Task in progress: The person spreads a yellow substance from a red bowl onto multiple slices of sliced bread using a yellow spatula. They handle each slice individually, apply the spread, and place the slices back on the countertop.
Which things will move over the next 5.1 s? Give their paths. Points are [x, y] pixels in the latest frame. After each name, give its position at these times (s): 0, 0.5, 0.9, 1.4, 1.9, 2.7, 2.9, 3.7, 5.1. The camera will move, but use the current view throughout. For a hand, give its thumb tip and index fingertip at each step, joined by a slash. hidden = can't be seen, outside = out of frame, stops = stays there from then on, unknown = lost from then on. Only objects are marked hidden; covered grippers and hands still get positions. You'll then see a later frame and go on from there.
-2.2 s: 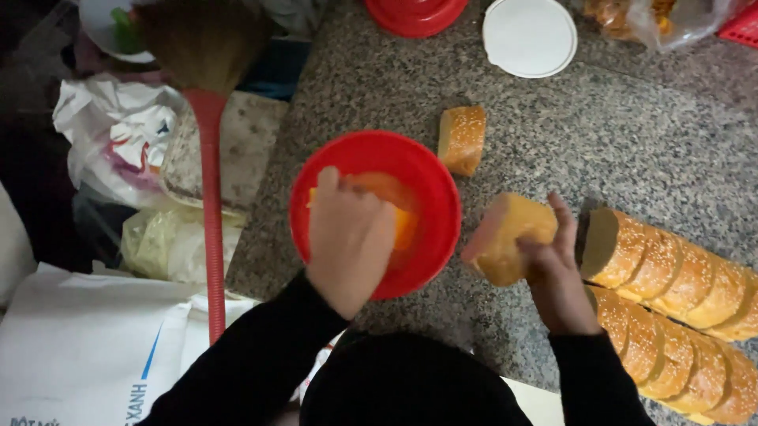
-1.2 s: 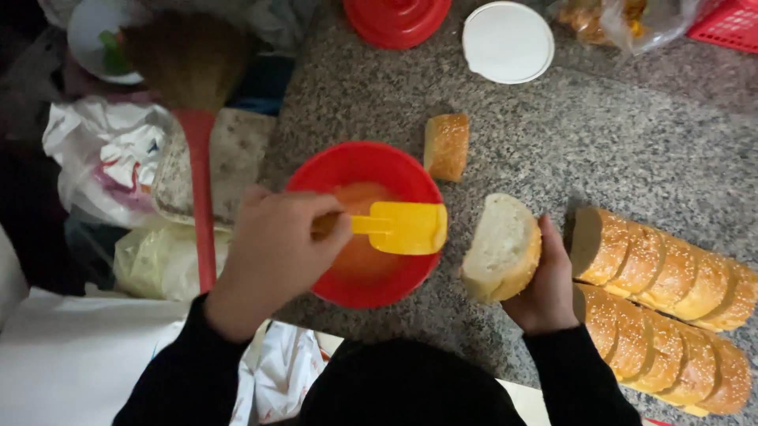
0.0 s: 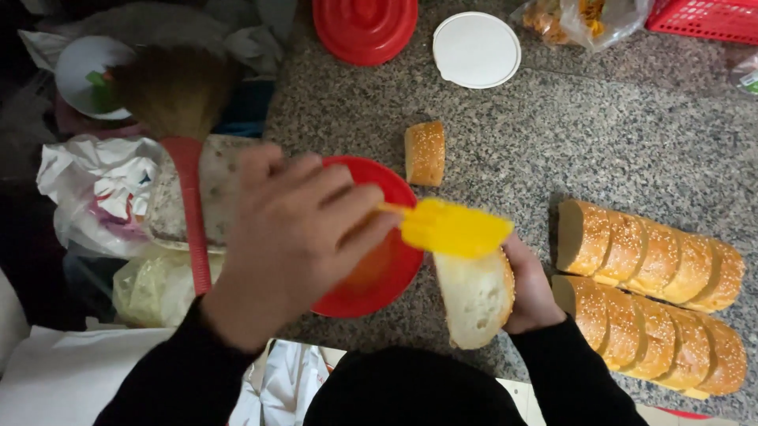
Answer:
yellow spatula: [409, 218] [384, 242] [340, 235] [351, 239] [360, 243] [387, 265] [378, 263] [436, 250] [309, 258]
sesame bread slice: [475, 293] [489, 277] [495, 266] [492, 270] [490, 261] [487, 233] [479, 241] [500, 316] [478, 160]
left hand: [397, 213]/[375, 202] [368, 230]/[339, 245] [323, 232]/[303, 246] [357, 240]/[360, 261] [353, 244]/[346, 259] [367, 282]/[376, 257] [357, 265]/[336, 255] [440, 232]/[407, 232] [296, 247]/[283, 260]
right hand: [490, 234]/[459, 227] [511, 217]/[462, 217] [521, 222]/[477, 216] [523, 230]/[473, 240] [519, 230]/[466, 235] [513, 203]/[470, 204] [499, 207]/[470, 214] [492, 220]/[463, 237] [502, 129]/[486, 136]

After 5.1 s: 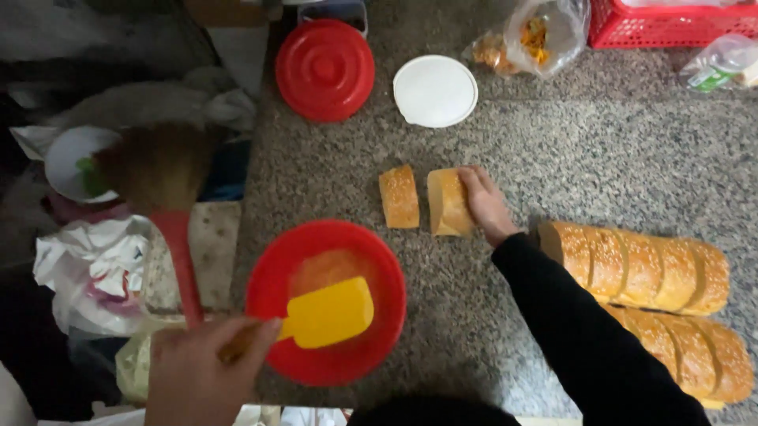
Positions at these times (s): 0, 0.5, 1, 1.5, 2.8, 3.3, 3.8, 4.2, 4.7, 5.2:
yellow spatula: [296, 324] [318, 320] [334, 303] [319, 298] hidden hidden hidden hidden hidden hidden
sesame bread slice: [449, 201] [435, 192] [429, 200] [429, 200] hidden hidden hidden hidden hidden hidden
left hand: [276, 325]/[267, 337] [305, 326]/[292, 326] [309, 317]/[298, 289] [250, 356]/[290, 342] outside outside outside outside outside outside
right hand: [465, 171]/[453, 176] [455, 149]/[452, 148] [473, 230]/[438, 241] [430, 277]/[387, 294] outside/[756, 425] outside outside outside outside outside

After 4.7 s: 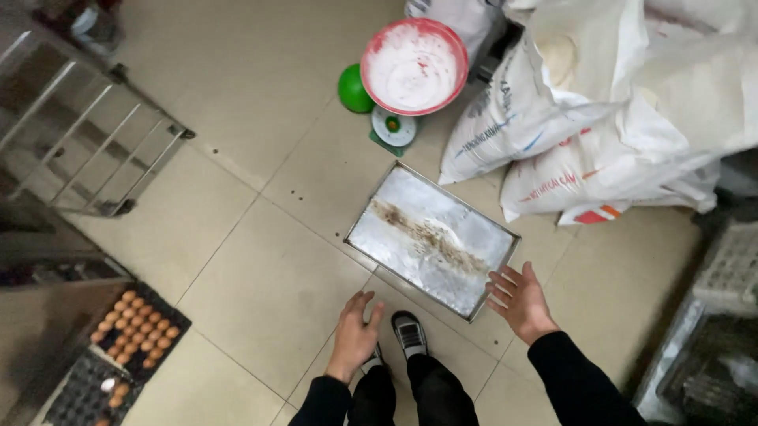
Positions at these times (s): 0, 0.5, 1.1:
left hand: [381, 304]/[373, 292] [408, 297]/[403, 300] [426, 273]/[415, 282]
right hand: [529, 263]/[501, 267] [535, 285]/[520, 295] [504, 262]/[506, 273]

